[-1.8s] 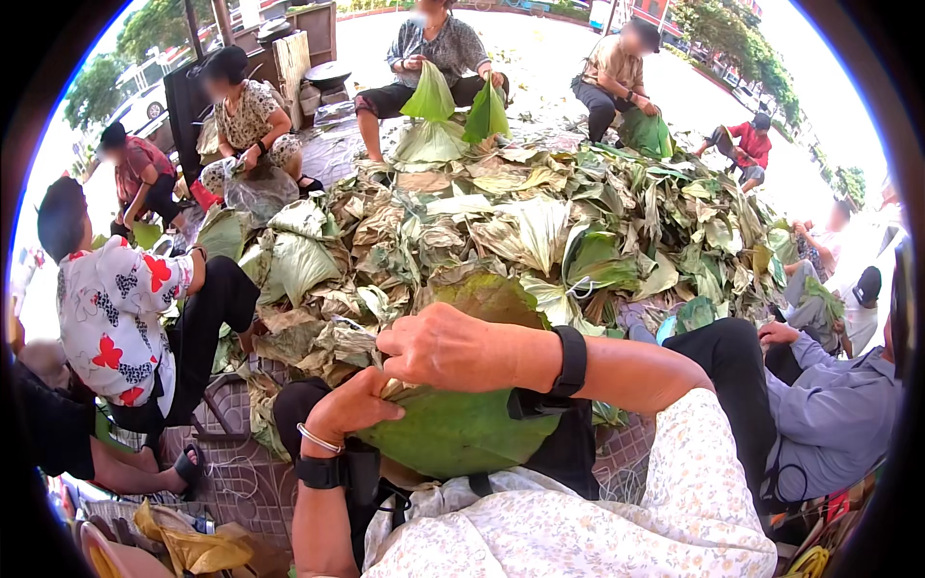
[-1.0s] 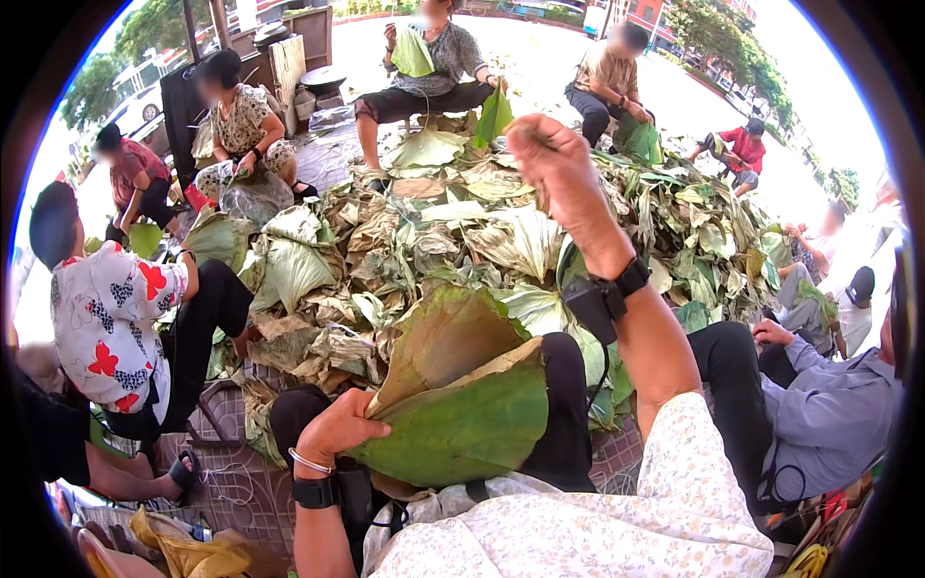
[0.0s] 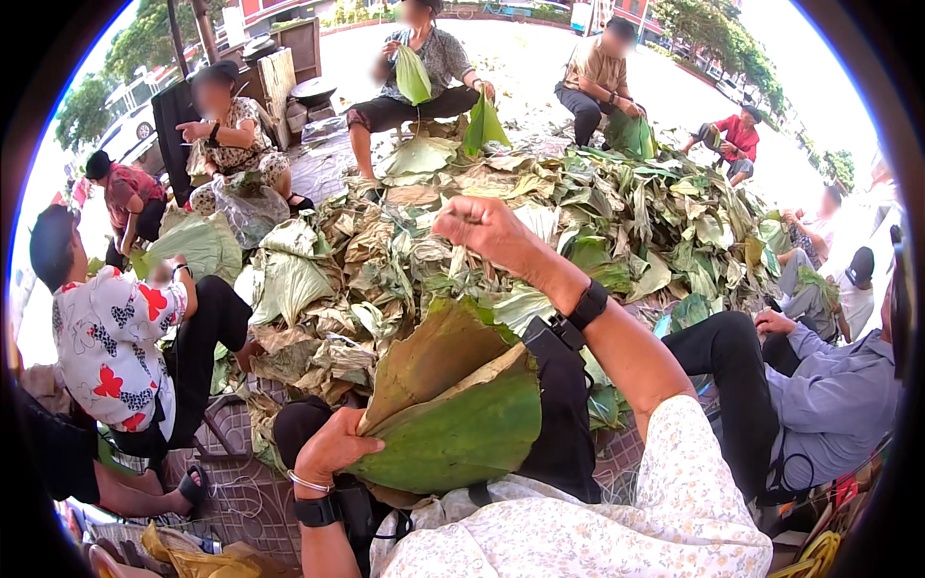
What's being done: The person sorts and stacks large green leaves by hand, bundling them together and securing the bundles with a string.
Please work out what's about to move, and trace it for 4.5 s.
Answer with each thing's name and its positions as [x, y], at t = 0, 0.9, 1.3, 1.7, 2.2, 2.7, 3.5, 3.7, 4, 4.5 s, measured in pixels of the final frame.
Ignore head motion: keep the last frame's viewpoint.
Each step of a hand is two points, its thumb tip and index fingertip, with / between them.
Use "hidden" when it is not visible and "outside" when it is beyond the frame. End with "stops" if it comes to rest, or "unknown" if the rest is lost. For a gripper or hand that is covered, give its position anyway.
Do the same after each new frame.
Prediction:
stack of green and brown lotus leaves: [454, 397] [420, 399] [430, 401] [415, 400] [428, 403] [411, 404] [422, 403] [422, 399] [422, 393] [407, 395]
left hand: [381, 447]/[386, 430] [358, 453]/[362, 433] [358, 456]/[363, 437] [353, 458]/[355, 439] [363, 459]/[363, 440] [358, 461]/[348, 441] [356, 463]/[340, 436] [350, 460]/[341, 442] [342, 456]/[334, 451] [348, 458]/[335, 449]
right hand: [436, 229]/[439, 233] [456, 284]/[462, 286] [429, 312]/[444, 302] [467, 251]/[469, 266] [426, 310]/[433, 303] [447, 313]/[452, 310] [429, 316]/[424, 313] [413, 310]/[416, 305] [398, 289]/[405, 286] [422, 283]/[424, 278]

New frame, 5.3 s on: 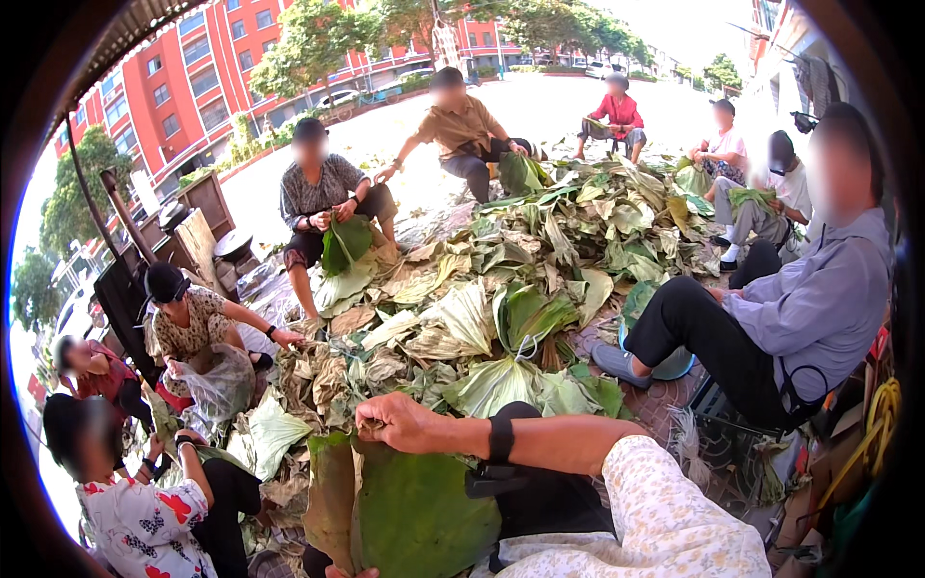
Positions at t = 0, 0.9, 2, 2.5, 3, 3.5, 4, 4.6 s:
stack of green and brown lotus leaves: [402, 506] [399, 515] [397, 519] [391, 519] [389, 522] [348, 521] [319, 526] [290, 514]
left hand: [367, 576]/[370, 566] outside/[370, 573] outside/[353, 575] outside/[356, 570] outside/[356, 569] outside/[316, 559] outside/[311, 563] [315, 571]/[306, 559]
right hand: [363, 439]/[368, 428] [386, 462]/[384, 449] [391, 465]/[391, 454] [387, 393]/[390, 399] [372, 448]/[382, 443] [413, 396]/[410, 398] [391, 450]/[398, 455] [406, 471]/[407, 466]

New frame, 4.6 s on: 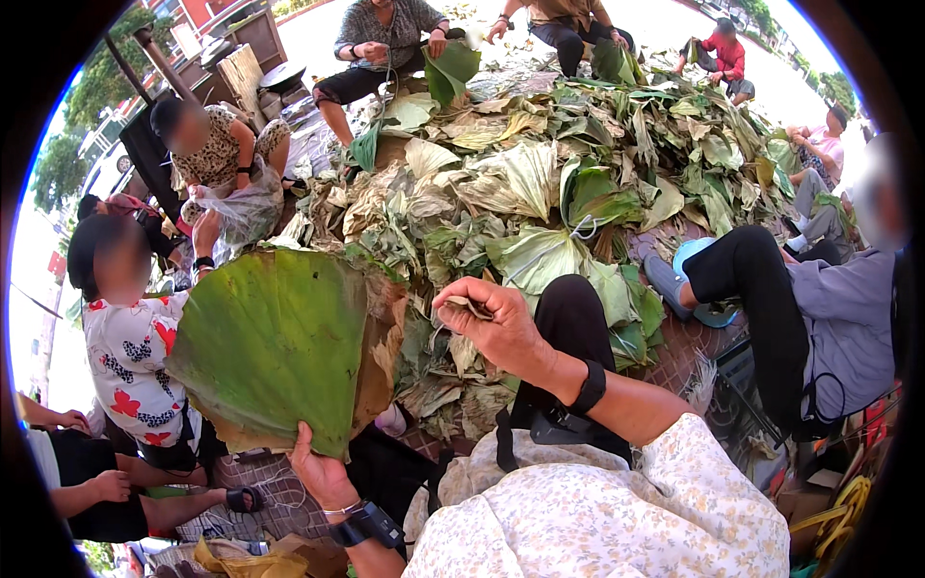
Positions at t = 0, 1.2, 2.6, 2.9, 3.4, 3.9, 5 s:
stack of green and brown lotus leaves: [286, 350] [291, 350] [294, 369] [297, 364] [303, 373] [298, 364] [316, 405]
left hand: [300, 424]/[293, 407] [302, 422]/[303, 406] [307, 441]/[305, 425] [314, 439]/[309, 421] [314, 444]/[307, 425] [318, 438]/[311, 417] [329, 450]/[312, 423]
right hand: [440, 312]/[443, 306] [420, 331]/[423, 318] [438, 263]/[430, 266] [389, 319]/[396, 333] [472, 206]/[473, 220] [391, 335]/[407, 329] [367, 349]/[370, 327]

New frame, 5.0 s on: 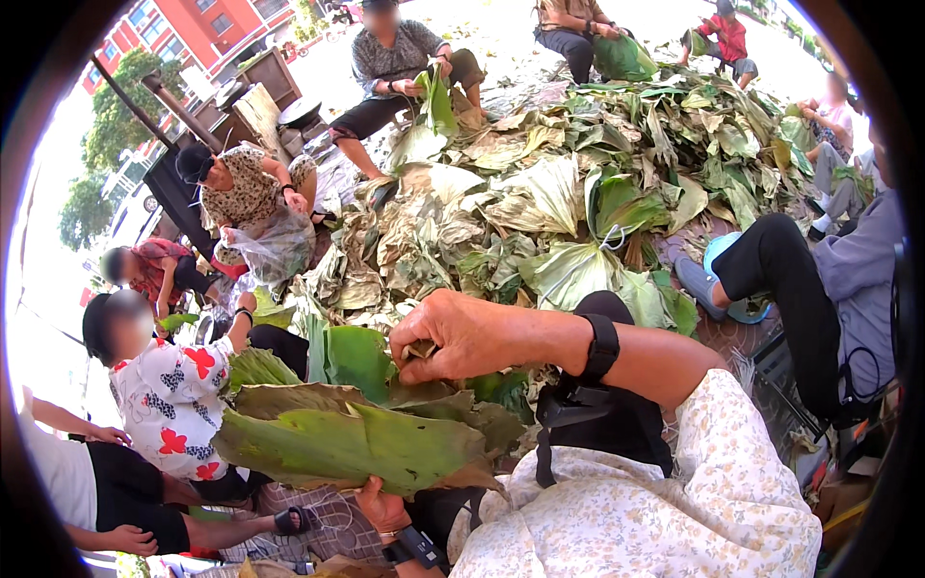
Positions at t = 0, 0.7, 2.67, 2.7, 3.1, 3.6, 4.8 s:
stack of green and brown lotus leaves: [361, 433] [362, 429] [357, 395] [358, 395] [353, 394] [362, 388] [368, 377]
left hand: [376, 476]/[358, 451] [371, 479]/[361, 455] [372, 463]/[369, 445] [372, 462]/[370, 444] [371, 459]/[367, 444] [374, 457]/[366, 442] [373, 445]/[381, 431]
right hand: [410, 384]/[412, 362] [435, 273]/[437, 287] [457, 310]/[456, 312] [451, 317]/[451, 317] [489, 252]/[487, 265] [447, 369]/[454, 366] [463, 389]/[468, 396]

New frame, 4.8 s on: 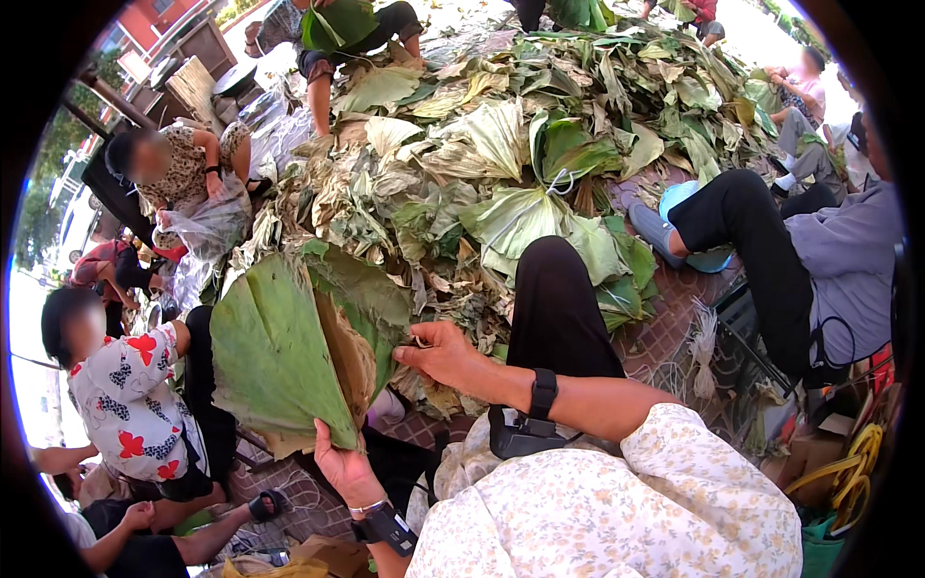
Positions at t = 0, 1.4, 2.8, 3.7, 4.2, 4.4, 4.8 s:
stack of green and brown lotus leaves: [301, 347] [274, 373] [394, 321] [300, 265] [226, 269] [234, 280] [258, 300]
left hand: [314, 420]/[321, 404] [289, 456]/[290, 442] [375, 361]/[371, 354] [330, 296]/[340, 289] [317, 283]/[330, 278] [319, 288]/[328, 281] [339, 290]/[341, 290]
right hand: [395, 351]/[402, 359] [428, 307]/[433, 298] [411, 380]/[382, 360] [308, 239]/[317, 231] [212, 244]/[213, 237] [240, 247]/[259, 234] [301, 269]/[307, 263]

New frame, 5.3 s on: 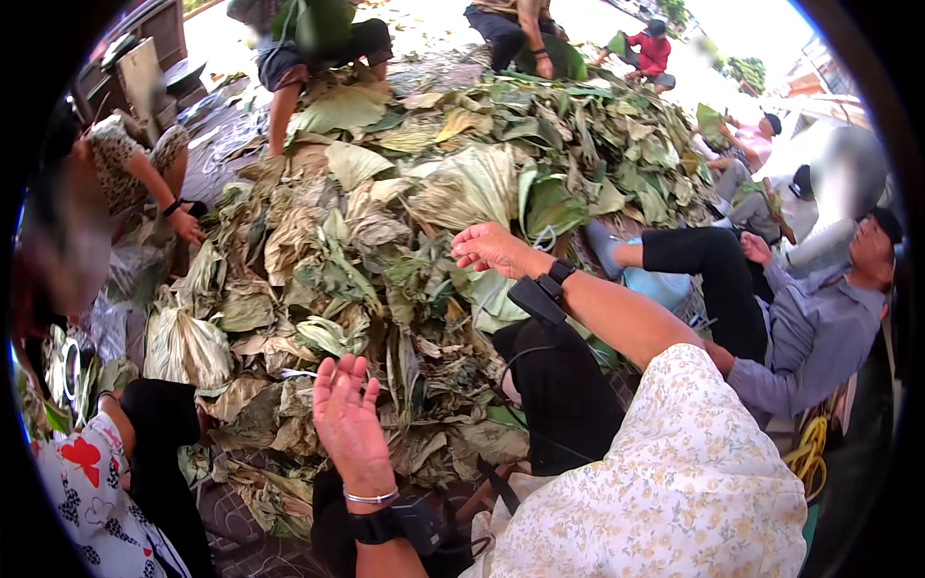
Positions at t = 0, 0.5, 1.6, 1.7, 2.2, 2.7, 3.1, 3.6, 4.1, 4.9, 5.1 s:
green leaf bundle tied with white string: [725, 317] [725, 317] [725, 317] [725, 317] [725, 317] [637, 338] [687, 318] [791, 279] [793, 544] outside outside
left hand: [341, 376]/[332, 360] [389, 403]/[385, 389] [424, 437]/[420, 420] [416, 443]/[413, 426] [415, 449]/[410, 434] [423, 453]/[418, 440] [429, 446]/[422, 431] [523, 431]/[499, 399] [598, 522]/[521, 574] [468, 519]/[429, 496] [485, 524]/[461, 497]
right hand: [457, 248]/[457, 248] [599, 364]/[595, 366] [691, 335]/[660, 337] [686, 331]/[656, 333] [647, 348]/[634, 345] [588, 357]/[589, 354] [621, 335]/[624, 324] [672, 276]/[673, 259] [613, 405]/[604, 390] [535, 439]/[506, 433] [505, 429]/[471, 421]

